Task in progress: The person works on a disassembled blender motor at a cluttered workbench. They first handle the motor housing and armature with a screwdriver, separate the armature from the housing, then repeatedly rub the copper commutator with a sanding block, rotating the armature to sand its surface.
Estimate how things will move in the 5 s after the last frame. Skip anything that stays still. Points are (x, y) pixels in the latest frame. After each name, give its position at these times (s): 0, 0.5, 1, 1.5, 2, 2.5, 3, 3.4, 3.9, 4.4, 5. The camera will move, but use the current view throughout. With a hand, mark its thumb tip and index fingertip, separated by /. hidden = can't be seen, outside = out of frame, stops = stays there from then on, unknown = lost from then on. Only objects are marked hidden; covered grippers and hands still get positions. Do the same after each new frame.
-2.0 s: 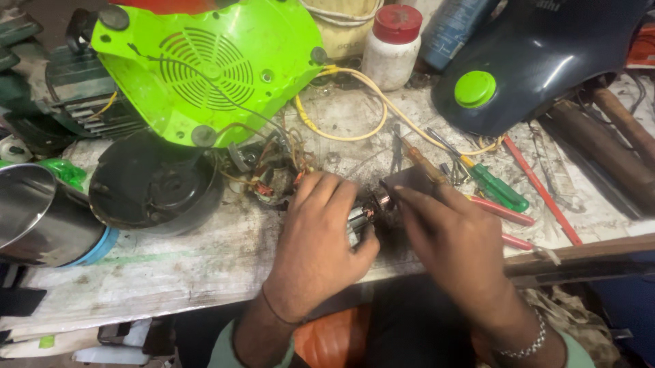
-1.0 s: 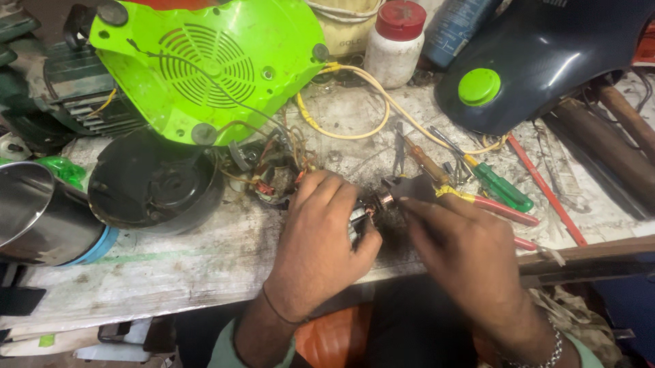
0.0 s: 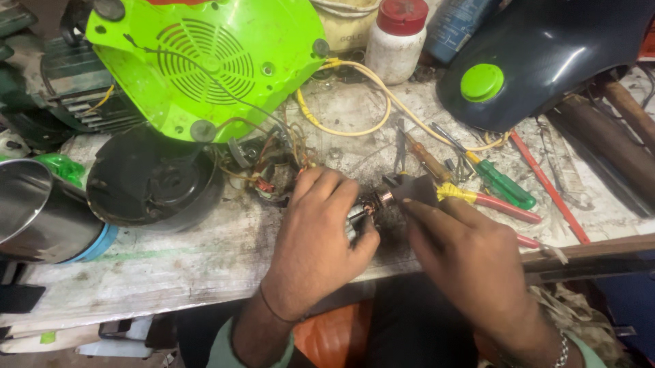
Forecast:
motor armature with copper commutator: (364, 209) (366, 209) (363, 207) (363, 207) (356, 207) (344, 205) stops
folded dark sandpaper with blue backing: (418, 191) (419, 190) (416, 188) (446, 183) (456, 195) (456, 196) (439, 214) (482, 196) (479, 194) (500, 186) (441, 200)
left hand: (369, 223)/(355, 193) (372, 224)/(360, 192) (369, 223)/(358, 189) (368, 225)/(358, 187) (361, 225)/(348, 189) (343, 219)/(332, 190) stops
right hand: (410, 224)/(408, 198) (410, 223)/(407, 195) (411, 222)/(408, 198) (439, 212)/(441, 188) (441, 203)/(463, 161) (441, 202)/(465, 158) (449, 228)/(458, 162) (488, 191)/(450, 178) (489, 182)/(428, 181) (554, 159)/(487, 151) (406, 215)/(439, 182)

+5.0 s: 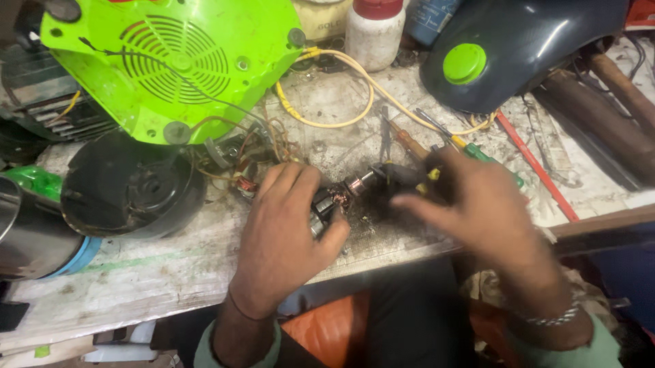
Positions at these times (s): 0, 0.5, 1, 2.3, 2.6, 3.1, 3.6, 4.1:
motor armature with copper commutator: (334, 199) (337, 230) (335, 233) (333, 222) (333, 220) (334, 216) stops
folded dark sandpaper with blue backing: (432, 186) (379, 211) (376, 216) (391, 196) (410, 204) (402, 203) (392, 210) (393, 201)
left hand: (336, 214)/(319, 185) (370, 247)/(365, 171) (385, 259)/(362, 189) (375, 243)/(362, 170) (375, 232)/(359, 191) (357, 205)/(343, 199) (367, 212)/(350, 187) (379, 226)/(347, 199)
right hand: (397, 204)/(429, 168) (384, 238)/(396, 178) (372, 231)/(393, 178) (403, 227)/(404, 164) (424, 225)/(426, 204) (444, 187)/(416, 183) (417, 213)/(410, 209) (418, 211)/(419, 203)

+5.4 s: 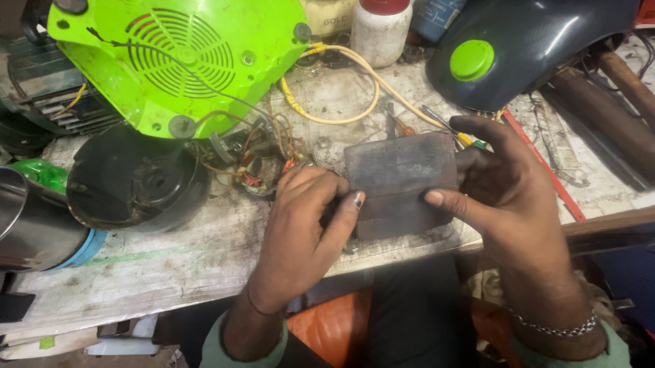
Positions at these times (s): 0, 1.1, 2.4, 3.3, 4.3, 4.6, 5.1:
motor armature with copper commutator: (332, 212) (353, 197) stops
folded dark sandpaper with blue backing: (401, 184) (449, 132) (423, 182) (415, 199) (438, 178) (434, 181) (437, 189)
left hand: (357, 200)/(347, 199) (357, 203)/(352, 188) (363, 202)/(367, 167) (357, 207)/(356, 189) (367, 218)/(353, 172) stops
right hand: (433, 197)/(452, 127) (477, 144)/(481, 140) (443, 195)/(448, 170) (413, 220)/(410, 194) (433, 197)/(427, 151) (431, 199)/(424, 153) (438, 205)/(423, 160)

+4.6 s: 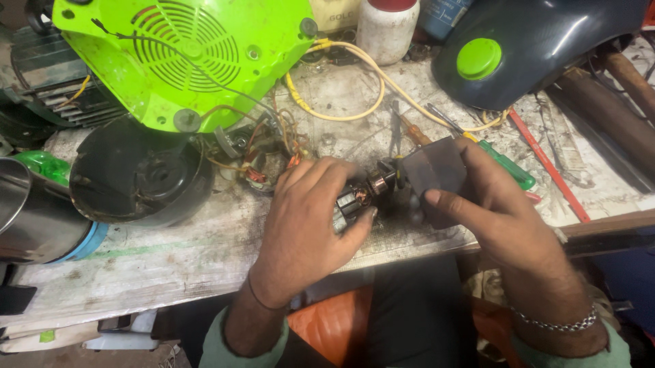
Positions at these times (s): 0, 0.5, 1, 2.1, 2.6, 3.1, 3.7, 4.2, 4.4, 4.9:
folded dark sandpaper with blue backing: (437, 180) (440, 188) (443, 191) (469, 173) (467, 172) (461, 177) (447, 168) (458, 163) (450, 164) (426, 176)
right hand: (434, 198)/(428, 151) (441, 204)/(426, 159) (444, 204)/(425, 164) (493, 170)/(447, 152) (501, 150)/(442, 159) (491, 153)/(423, 160) (490, 154)/(424, 132) (436, 183)/(497, 117) (433, 178)/(496, 135) (417, 195)/(431, 153)

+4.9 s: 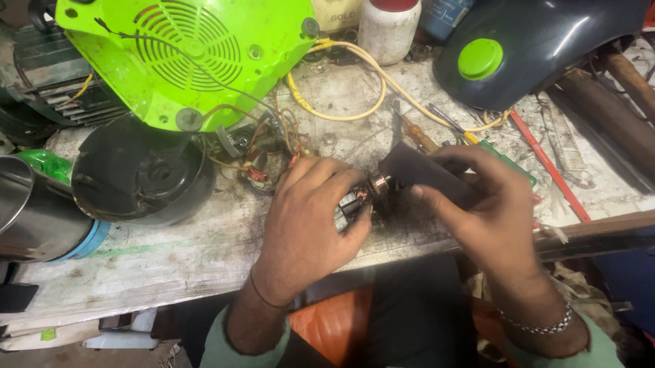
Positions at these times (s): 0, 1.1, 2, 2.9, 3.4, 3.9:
folded dark sandpaper with blue backing: (427, 176) (428, 207) (422, 174) (419, 171) (423, 174) (422, 176)
right hand: (418, 195)/(432, 153) (415, 207)/(440, 200) (405, 191)/(402, 165) (399, 186)/(396, 158) (400, 184)/(399, 161) (401, 185)/(406, 163)

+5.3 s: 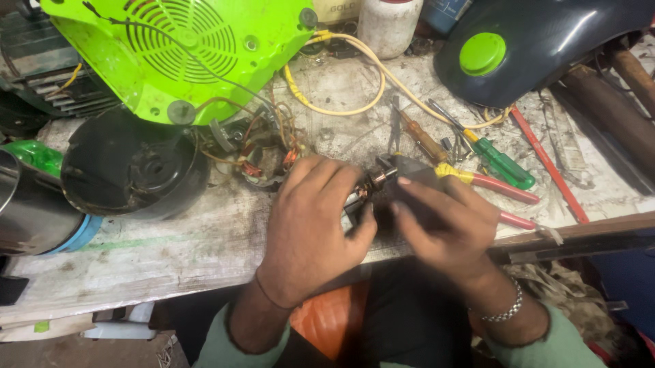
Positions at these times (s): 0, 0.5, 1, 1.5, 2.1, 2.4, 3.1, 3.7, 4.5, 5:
right hand: (402, 202)/(411, 172) (395, 198)/(400, 173) (381, 206)/(390, 175) (389, 203)/(398, 179) stops

